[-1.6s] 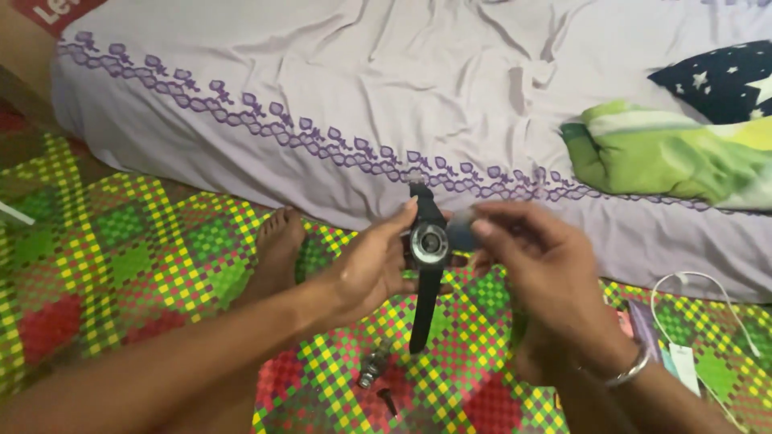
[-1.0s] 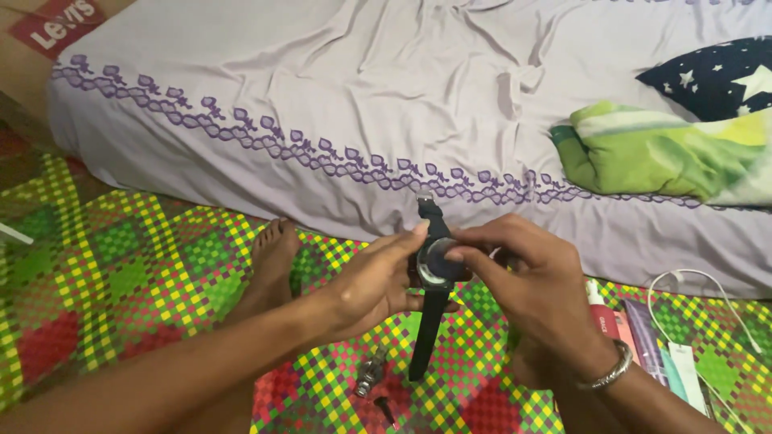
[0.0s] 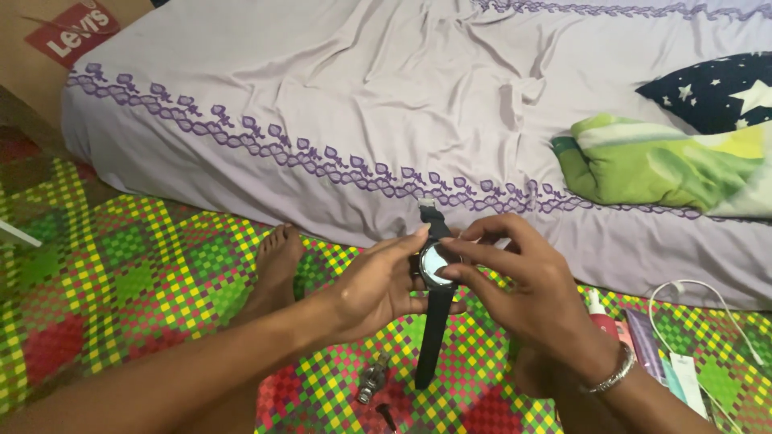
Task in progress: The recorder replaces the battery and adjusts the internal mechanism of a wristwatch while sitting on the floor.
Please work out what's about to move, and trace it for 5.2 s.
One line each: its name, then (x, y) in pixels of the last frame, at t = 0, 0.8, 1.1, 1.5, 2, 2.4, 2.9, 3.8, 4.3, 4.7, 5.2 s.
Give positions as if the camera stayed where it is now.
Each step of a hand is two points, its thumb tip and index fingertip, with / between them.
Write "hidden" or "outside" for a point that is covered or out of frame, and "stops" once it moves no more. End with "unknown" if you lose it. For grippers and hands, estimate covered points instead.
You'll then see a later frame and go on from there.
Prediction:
black-strap wristwatch: (437, 266) (437, 268) (443, 284) (441, 263) (437, 249) (435, 250) (437, 254) (447, 245) (458, 245) (446, 244) (454, 258)
round metal watch back cover: (438, 265) (435, 268) (444, 284) (441, 263) (437, 248) (437, 249) (437, 254) (447, 245) (458, 245) (446, 244) (457, 257)
left hand: (420, 226)/(459, 239) (417, 224)/(450, 247) (429, 228)/(467, 263) (412, 213)/(457, 234) (438, 258)/(453, 229) (429, 237)/(453, 224) (430, 241)/(451, 221) (438, 243)/(460, 238) (440, 231)/(453, 258) (443, 237)/(455, 238) (432, 228)/(459, 249)
right hand: (453, 271)/(448, 242) (450, 290)/(439, 250) (453, 308)/(435, 269) (442, 287)/(440, 250) (478, 236)/(467, 215) (451, 260)/(438, 239) (457, 250)/(437, 244) (464, 240)/(445, 235) (445, 264)/(448, 250) (460, 243)/(453, 234) (473, 263)/(462, 218)

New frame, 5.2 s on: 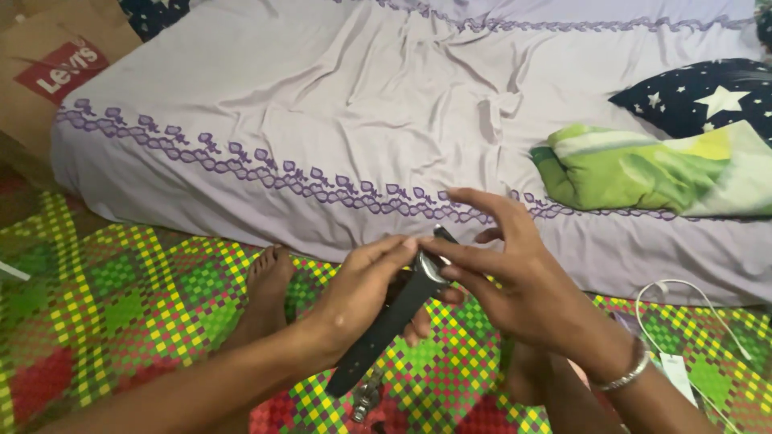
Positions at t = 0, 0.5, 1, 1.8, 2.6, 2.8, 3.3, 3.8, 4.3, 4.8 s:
black-strap wristwatch: (429, 268) (433, 291) (428, 312) (425, 301) (427, 281) (423, 299) (426, 291) (423, 276) (422, 279) (422, 270)
round metal watch back cover: (433, 266) (437, 290) (432, 312) (429, 301) (428, 280) (426, 300) (427, 290) (423, 275) (422, 280) (420, 271)
left hand: (408, 240)/(436, 259) (422, 258)/(431, 301) (416, 279)/(420, 317) (407, 267)/(440, 286) (403, 254)/(427, 299) (414, 264)/(431, 303) (406, 260)/(435, 290) (399, 253)/(428, 280) (396, 251)/(426, 284) (391, 248)/(431, 273)
right hand: (448, 272)/(433, 229) (458, 317)/(432, 262) (472, 334)/(422, 294) (448, 315)/(429, 283) (439, 304)/(430, 265) (445, 315)/(420, 281) (437, 310)/(415, 270) (430, 299)/(420, 256) (433, 305)/(417, 256) (430, 292)/(426, 246)

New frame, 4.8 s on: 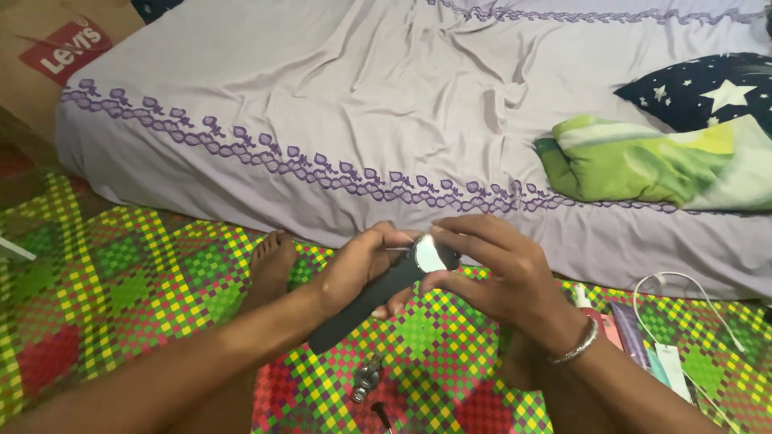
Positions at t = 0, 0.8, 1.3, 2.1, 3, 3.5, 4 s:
black-strap wristwatch: (431, 254) (430, 258) (429, 275) (437, 275) (427, 235) (414, 224) (421, 233)
round metal watch back cover: (429, 254) (431, 256) (433, 275) (438, 275) (428, 235) (413, 222) (422, 233)
left hand: (400, 233)/(438, 259) (410, 236)/(432, 264) (408, 244)/(419, 282) (409, 242)/(424, 288) (415, 226)/(436, 223) (415, 227)/(421, 218) (408, 224)/(421, 219)
right hand: (438, 276)/(436, 230) (444, 271)/(432, 229) (452, 294)/(420, 245) (451, 299)/(425, 249) (442, 256)/(436, 215) (436, 270)/(427, 232) (442, 263)/(435, 221)

